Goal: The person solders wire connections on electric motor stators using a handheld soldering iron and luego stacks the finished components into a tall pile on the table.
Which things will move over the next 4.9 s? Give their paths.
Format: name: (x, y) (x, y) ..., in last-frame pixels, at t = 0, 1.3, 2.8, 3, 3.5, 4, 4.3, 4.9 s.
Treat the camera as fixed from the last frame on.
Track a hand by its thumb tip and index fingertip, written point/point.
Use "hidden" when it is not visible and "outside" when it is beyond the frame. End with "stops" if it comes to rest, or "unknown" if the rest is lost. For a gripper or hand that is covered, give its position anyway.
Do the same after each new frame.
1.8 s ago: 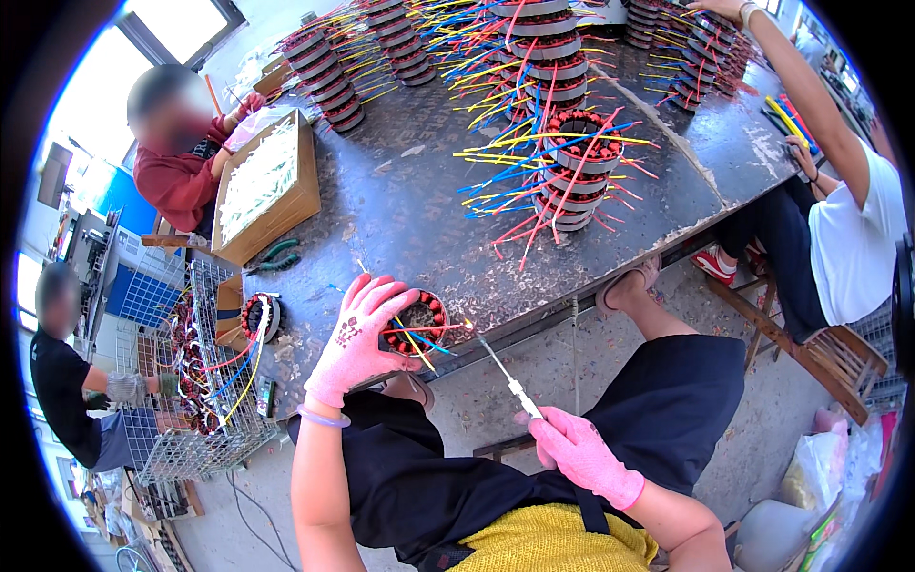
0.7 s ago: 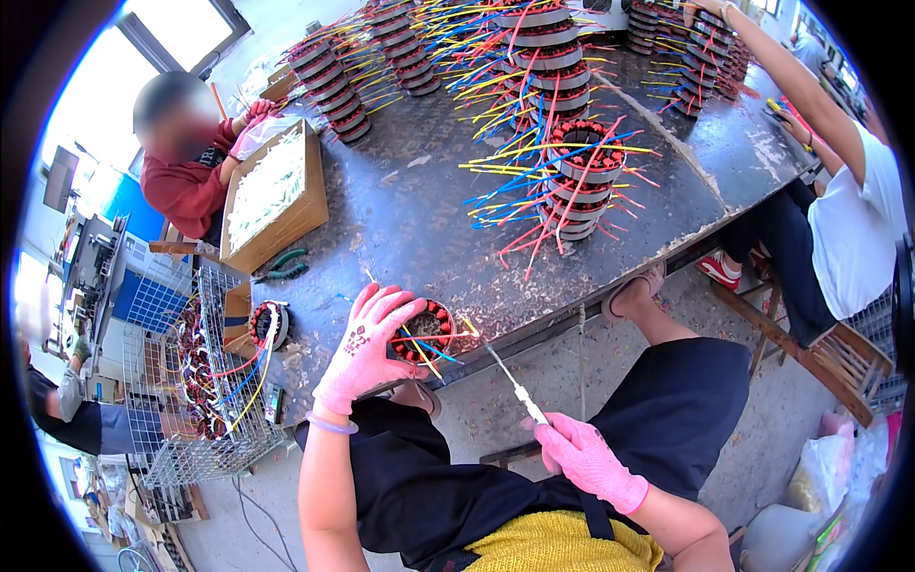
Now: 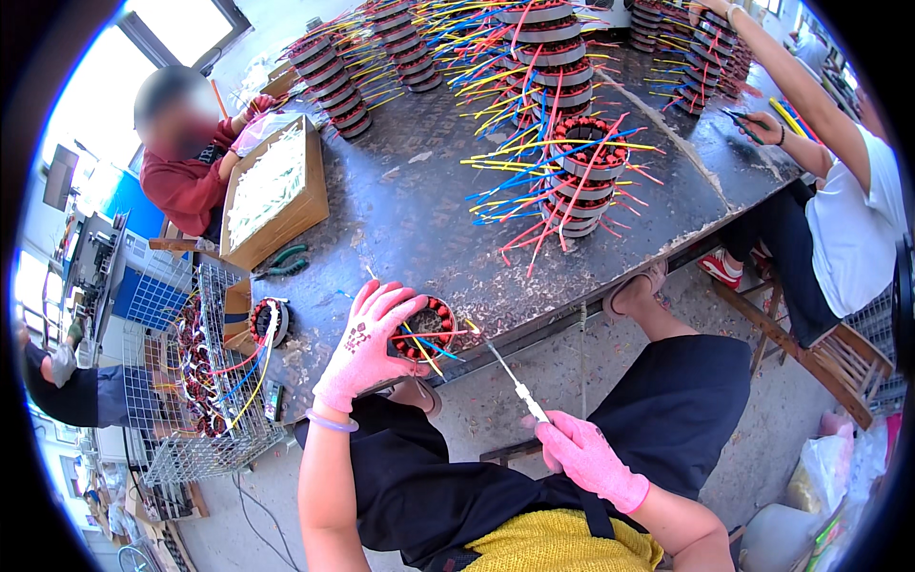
white-handled soldering torch: (526, 396) (660, 360) (681, 358) (626, 382) (554, 394) (540, 402) (531, 409) (524, 412)
red-wound stator with colored wires: hidden (379, 222) (389, 203) stops
red-wound stator with colored wires: (588, 146) (588, 146) (526, 209) (415, 303) (408, 318) stops
right hand: (540, 427)/(523, 427) (667, 385)/(660, 418) (684, 394)/(656, 392) (637, 418)/(611, 412) (567, 422)/(549, 422) (554, 429)/(539, 432) (547, 437)/(533, 438) (542, 438)/(526, 438)

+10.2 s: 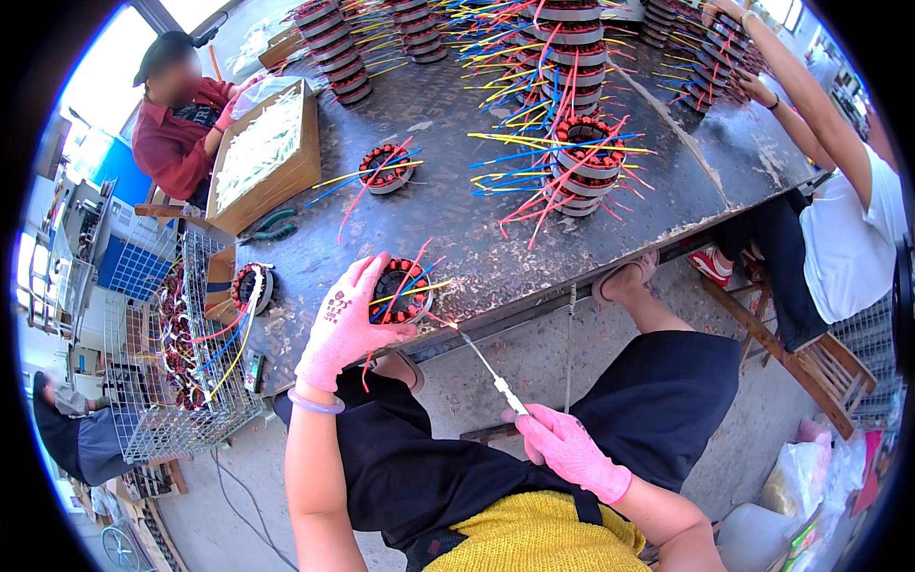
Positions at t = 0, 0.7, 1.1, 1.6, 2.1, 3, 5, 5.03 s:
left hand: (407, 332)/(383, 254) (410, 332)/(383, 255) (411, 332)/(383, 255) (407, 337)/(392, 256) (410, 339)/(403, 260) stops

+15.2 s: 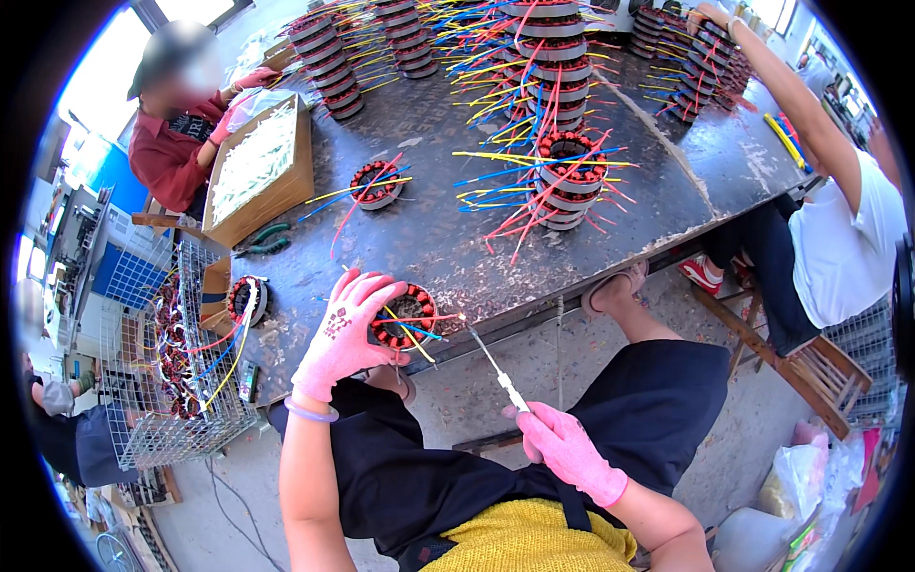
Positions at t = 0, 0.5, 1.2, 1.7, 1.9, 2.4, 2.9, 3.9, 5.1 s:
white-handled soldering torch: (509, 386) (509, 387) (508, 385) (507, 387) (506, 386) (507, 387) (508, 387) (589, 370) (621, 352)
red-wound stator with colored wires: (402, 316) (401, 316) (399, 316) (400, 316) (399, 315) (401, 316) (400, 316) (346, 239) (374, 176)
left hand: (398, 357)/(403, 287) (397, 357)/(404, 286) (397, 358)/(403, 286) (396, 357)/(404, 286) (396, 357)/(404, 286) (397, 358)/(403, 286) (401, 357)/(404, 287) (371, 274)/(341, 212) (392, 210)/(363, 150)
right hand: (523, 418)/(504, 416) (522, 418)/(503, 416) (520, 416)/(503, 416) (521, 417)/(503, 418) (520, 416)/(502, 418) (520, 415)/(503, 416) (519, 416)/(500, 415) (598, 403)/(575, 401) (630, 380)/(615, 409)

